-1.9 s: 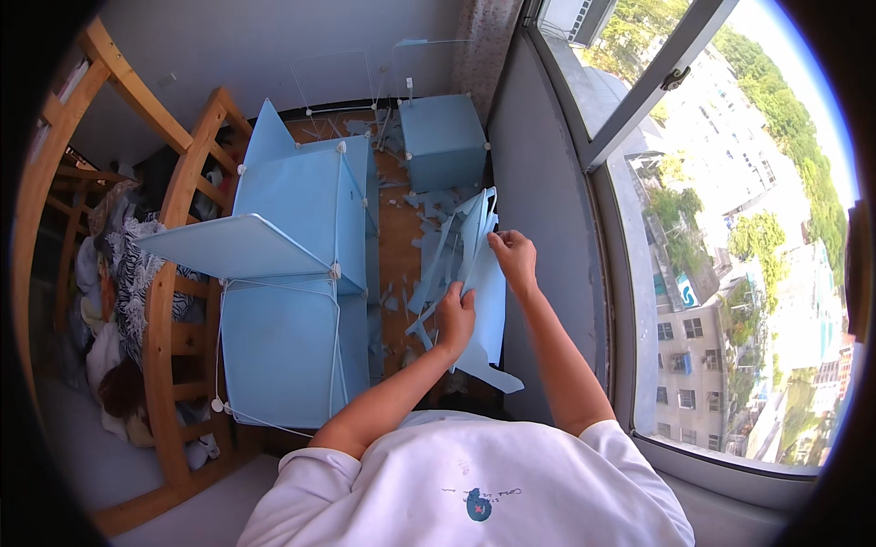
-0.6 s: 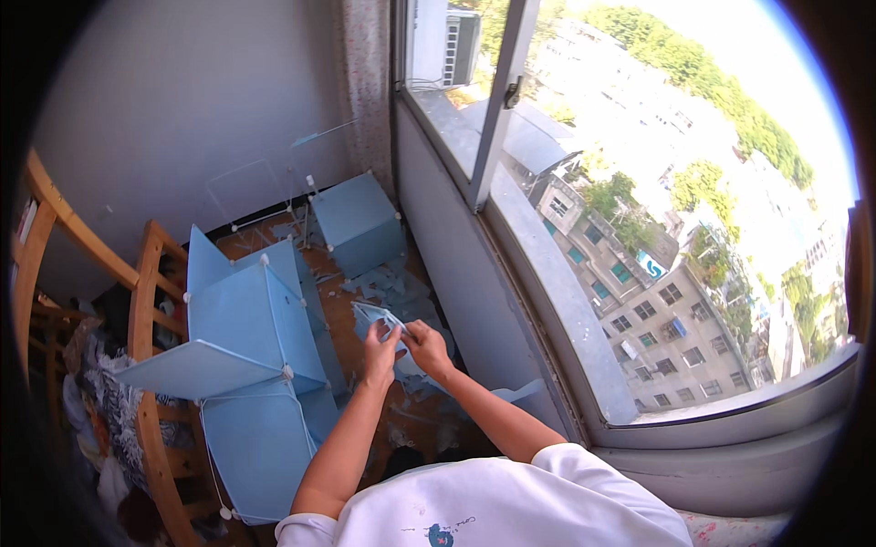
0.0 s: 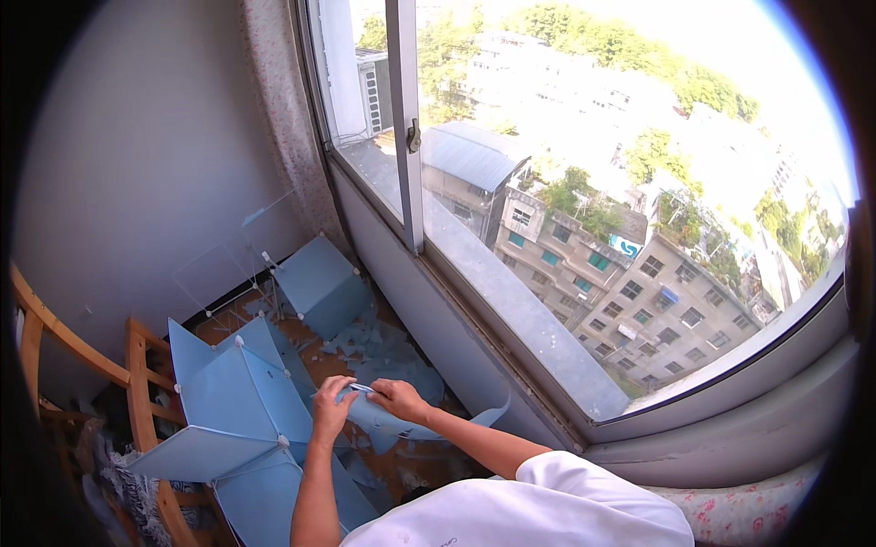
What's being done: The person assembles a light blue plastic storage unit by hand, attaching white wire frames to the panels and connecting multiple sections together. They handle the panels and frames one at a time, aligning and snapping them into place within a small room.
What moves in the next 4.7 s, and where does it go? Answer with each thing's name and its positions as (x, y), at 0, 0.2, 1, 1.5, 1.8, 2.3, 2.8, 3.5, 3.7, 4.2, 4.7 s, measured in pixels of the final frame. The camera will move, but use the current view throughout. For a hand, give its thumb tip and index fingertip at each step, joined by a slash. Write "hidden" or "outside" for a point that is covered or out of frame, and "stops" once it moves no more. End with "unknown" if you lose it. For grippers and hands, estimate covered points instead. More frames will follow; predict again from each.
bunch of broken light blue plastic panels: (390, 417) (385, 416) (374, 413) (373, 419) (374, 427) (371, 423) (368, 408) (360, 399) (363, 415) (365, 424) (371, 429)
left hand: (358, 395)/(351, 381) (358, 403)/(353, 393) (357, 407)/(359, 413) (359, 411)/(364, 416) (375, 411)/(379, 418) (382, 402)/(381, 411) (381, 405)/(378, 408) (374, 395)/(378, 399) (351, 406)/(357, 411) (334, 414)/(343, 424) (333, 413)/(340, 424)
right hand: (370, 396)/(374, 393) (370, 403)/(376, 400) (359, 406)/(375, 401) (364, 421)/(359, 410) (380, 422)/(375, 411) (383, 416)/(377, 411) (379, 412)/(377, 412) (370, 411)/(365, 403) (376, 387)/(365, 380) (380, 376)/(381, 369) (354, 399)/(358, 401)

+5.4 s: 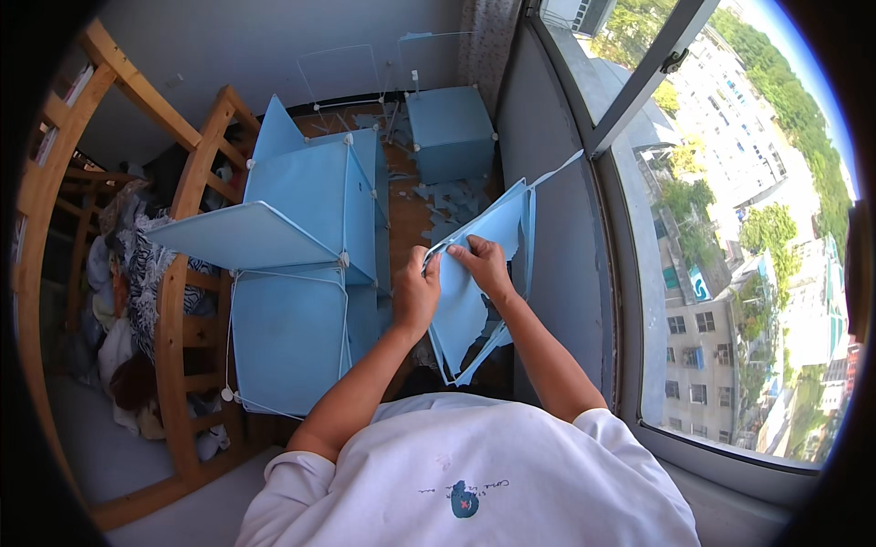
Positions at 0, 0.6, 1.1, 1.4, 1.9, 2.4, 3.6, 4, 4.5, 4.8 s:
bunch of broken light blue plastic panels: (472, 280) (459, 283) (471, 278) (475, 272) (473, 270) (486, 270) (466, 302) (454, 301) (454, 292) (448, 298)
left hand: (438, 257)/(430, 259) (443, 270)/(438, 273) (446, 292)/(442, 292) (444, 303)/(440, 301) (443, 291)/(441, 289) (458, 300)/(456, 296) (459, 288)/(455, 286) (470, 293)/(464, 286) (450, 278)/(448, 276) (436, 265)/(434, 265)
right hand: (450, 249)/(466, 262) (457, 256)/(454, 262) (530, 210)/(515, 229) (523, 222)/(523, 234) (517, 236)/(521, 234) (536, 226)/(534, 241) (469, 286)/(468, 273) (480, 282)/(476, 271) (468, 269)/(465, 255) (456, 263)/(463, 242)

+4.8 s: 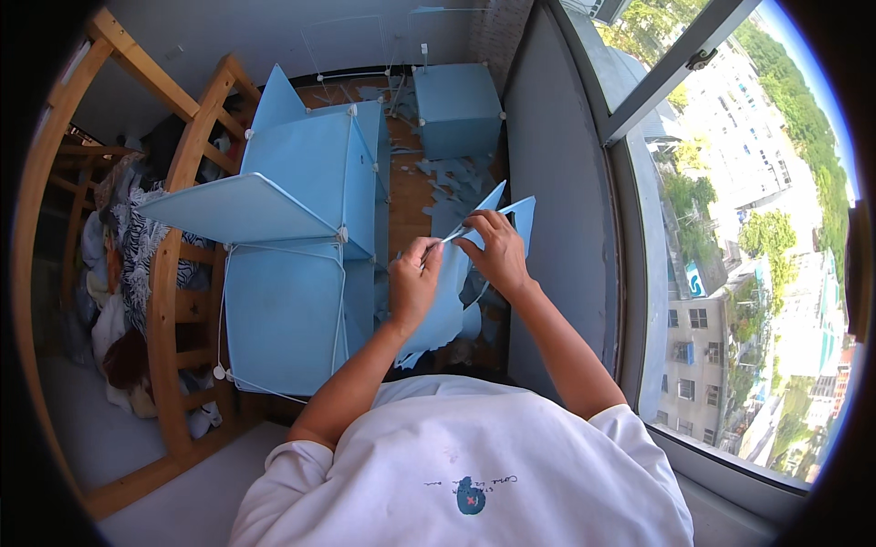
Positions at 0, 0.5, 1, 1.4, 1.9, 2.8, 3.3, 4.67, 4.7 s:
left hand: (441, 245)/(439, 245) (438, 244)/(438, 243) (434, 242)/(435, 243) (443, 252)/(441, 251) (439, 258)/(437, 255) (437, 272)/(439, 265) (432, 272)/(433, 265) (435, 246)/(435, 242) (435, 246)/(436, 242)
right hand: (461, 244)/(470, 222) (461, 236)/(459, 216) (467, 220)/(469, 219) (480, 207)/(475, 214) (476, 225)/(462, 236) (471, 242)/(466, 263) (469, 251)/(474, 262) (487, 221)/(484, 216) (487, 220)/(483, 216)

